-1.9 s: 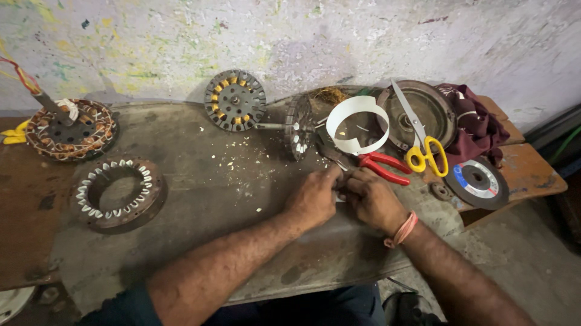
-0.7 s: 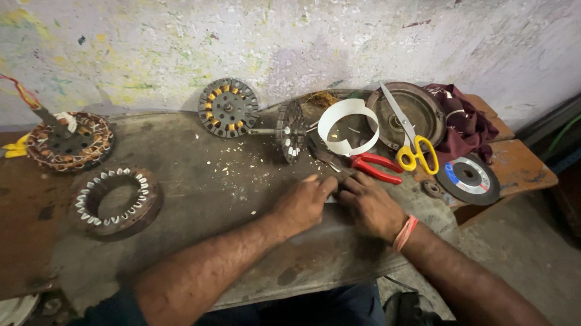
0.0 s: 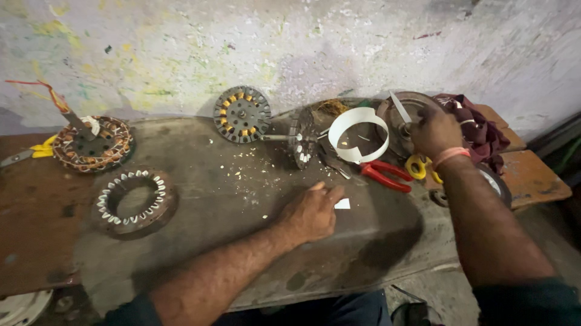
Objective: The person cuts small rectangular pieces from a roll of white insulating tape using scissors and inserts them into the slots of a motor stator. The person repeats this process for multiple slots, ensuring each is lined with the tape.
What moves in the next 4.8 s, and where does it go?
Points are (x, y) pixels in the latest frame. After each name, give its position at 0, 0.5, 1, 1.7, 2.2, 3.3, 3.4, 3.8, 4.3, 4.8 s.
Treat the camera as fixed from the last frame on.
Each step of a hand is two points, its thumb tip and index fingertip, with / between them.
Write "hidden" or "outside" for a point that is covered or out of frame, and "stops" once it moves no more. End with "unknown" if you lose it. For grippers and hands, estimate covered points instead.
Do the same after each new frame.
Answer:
large yellow-handled scissors: (418, 139) (426, 141) (415, 216) (418, 216) (419, 222) (417, 218) (415, 217) (419, 230) (424, 228) (420, 189)
small white insulating tape piece: (342, 204) (339, 203) (347, 199) (355, 203) (356, 202) (348, 202) (346, 201) (345, 198) stops
left hand: (328, 208)/(337, 194) (334, 208)/(337, 183) (344, 205)/(346, 161) (350, 211)/(352, 169) (351, 208)/(348, 174) (333, 208)/(356, 163) (332, 207)/(352, 163) (332, 202)/(344, 160) (342, 196)/(344, 167) (340, 197)/(350, 175)
right hand: (412, 123)/(417, 113) (417, 110)/(418, 103) (378, 203)/(369, 190) (365, 208)/(362, 198) (370, 204)/(370, 200) (370, 217)/(348, 195) (369, 216)/(349, 194) (372, 231)/(354, 204) (366, 231)/(353, 203) (388, 209)/(374, 197)

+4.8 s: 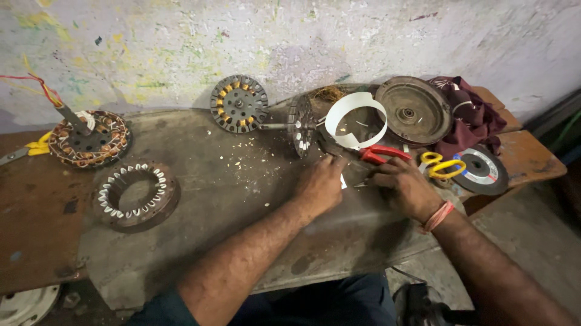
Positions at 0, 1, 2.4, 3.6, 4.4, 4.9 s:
large yellow-handled scissors: (413, 172) (414, 173) (414, 173) (415, 167) (405, 186) (407, 189)
small white insulating tape piece: (342, 181) (335, 193) (334, 197) (338, 187) (339, 182) (341, 182)
left hand: (335, 184)/(344, 162) (328, 189)/(328, 179) (326, 194)/(328, 193) (337, 193)/(328, 189) (340, 204)/(335, 192) (342, 204)/(336, 195)
right hand: (382, 194)/(368, 182) (343, 192)/(335, 183) (348, 201)/(340, 195) (386, 175)/(378, 160) (352, 187)/(353, 177) (357, 184)/(350, 167)

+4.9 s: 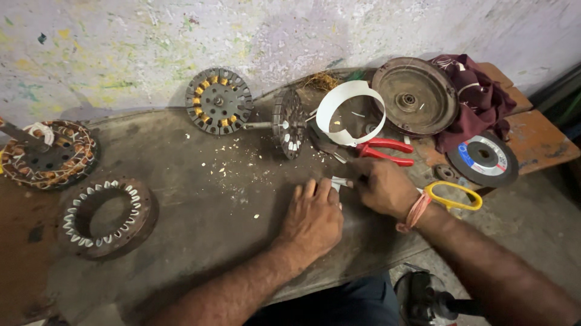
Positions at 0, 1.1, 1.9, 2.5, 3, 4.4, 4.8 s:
large yellow-handled scissors: (409, 190) (404, 206) (423, 186) (388, 186) (388, 186) (319, 160) (345, 148)
small white insulating tape piece: (337, 184) (331, 185) (333, 179) (325, 181) (336, 187) (303, 85) (286, 83)
left hand: (339, 208)/(332, 198) (320, 192)/(335, 159) (329, 175)/(332, 149) (328, 182)/(320, 168) (335, 189)/(327, 180) (308, 86)/(308, 80) (287, 82)/(284, 76)
right hand: (354, 184)/(346, 166) (353, 204)/(335, 176) (383, 190)/(359, 166) (384, 200)/(365, 177) (373, 239)/(363, 213) (327, 210)/(320, 166) (342, 191)/(352, 158)

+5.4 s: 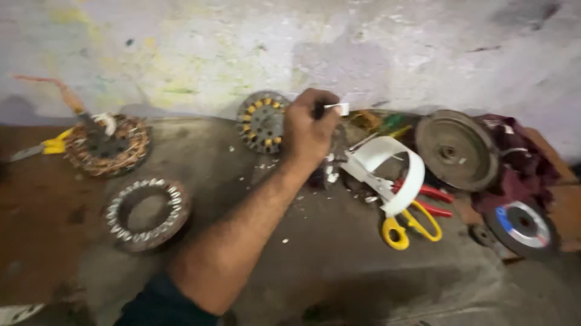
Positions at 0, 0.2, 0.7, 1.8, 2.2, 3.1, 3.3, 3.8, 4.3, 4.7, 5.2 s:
large yellow-handled scissors: (389, 197) (389, 197) (385, 190) (377, 180) (371, 182) (373, 181) (374, 181) (376, 181) (400, 179) (402, 181) (411, 173)
small white insulating tape piece: (340, 109) (340, 108) (347, 108) (362, 118) (358, 119) (364, 120) (363, 121) (363, 120) (357, 106) (382, 115) (376, 126)
left hand: (341, 103)/(338, 97) (342, 107)/(341, 102) (349, 110)/(346, 105) (359, 118)/(357, 113) (359, 119)/(359, 114) (361, 121)/(361, 116) (362, 121)/(361, 115) (362, 121)/(363, 114) (357, 105)/(347, 105) (377, 117)/(363, 121) (373, 125)/(371, 118)
right hand: (382, 238)/(370, 217) (372, 257)/(364, 230) (400, 223)/(403, 203) (386, 235)/(374, 191) (373, 236)/(369, 191) (379, 237)/(371, 192) (379, 237)/(371, 193) (378, 236)/(372, 193) (392, 214)/(401, 185) (394, 214)/(404, 195) (411, 197)/(422, 186)

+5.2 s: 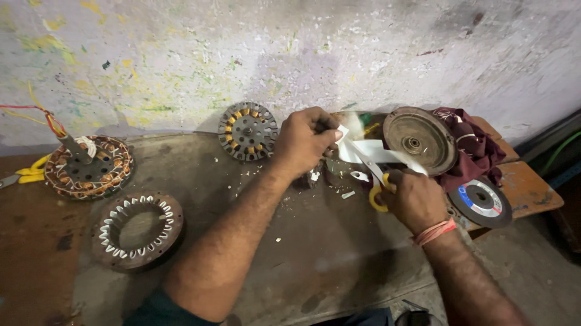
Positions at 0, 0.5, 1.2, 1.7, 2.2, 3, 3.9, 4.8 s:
large yellow-handled scissors: (377, 172) (388, 179) stops
small white insulating tape piece: (340, 133) (341, 137) (326, 132) (331, 140) (334, 139) (324, 135) (322, 140) (320, 153)
slotted stator core with shaft and white liners: (313, 170) (313, 170) (313, 170) (313, 170) (313, 170) (313, 170) (313, 170) (313, 151)
left hand: (338, 132)/(336, 127) (334, 136)/(333, 132) (319, 128)/(320, 124) (332, 140)/(326, 135) (333, 141)/(327, 134) (315, 133)/(315, 135) (316, 140)/(318, 138) (312, 133)/(299, 136)
right hand: (381, 194)/(390, 183) (349, 141)/(350, 138) (329, 133)/(334, 129) (337, 142)/(343, 141) (338, 141)/(344, 139) (325, 150)/(332, 128) (325, 148)/(332, 137) (324, 163)/(329, 154)

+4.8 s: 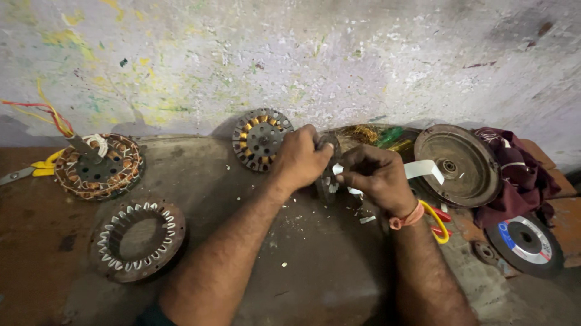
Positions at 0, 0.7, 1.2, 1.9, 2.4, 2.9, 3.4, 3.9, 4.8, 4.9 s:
small white insulating tape piece: (338, 169) (334, 173) (329, 175) (328, 175) (328, 172) (328, 173) (328, 175) (334, 164) (362, 172) (362, 172)
slotted stator core with shaft and white liners: (330, 170) (324, 172) (320, 173) (318, 174) (320, 174) (319, 175) (319, 176) (328, 172) (346, 175) (346, 176)
left hand: (330, 146)/(317, 148) (334, 151)/(318, 143) (334, 152)/(320, 146) (332, 152)/(319, 146) (334, 153)/(320, 145) (333, 154)/(319, 149) (333, 156)/(318, 154) (336, 162)/(334, 157) (347, 174)/(347, 169) (347, 174)/(347, 171)
right hand: (341, 180)/(348, 171) (332, 175)/(335, 171) (328, 177)/(330, 170) (329, 178)/(337, 172) (339, 176)/(341, 165) (333, 179)/(336, 169) (329, 180)/(335, 171) (340, 187)/(343, 143) (367, 177)/(363, 141) (366, 175)/(362, 142)

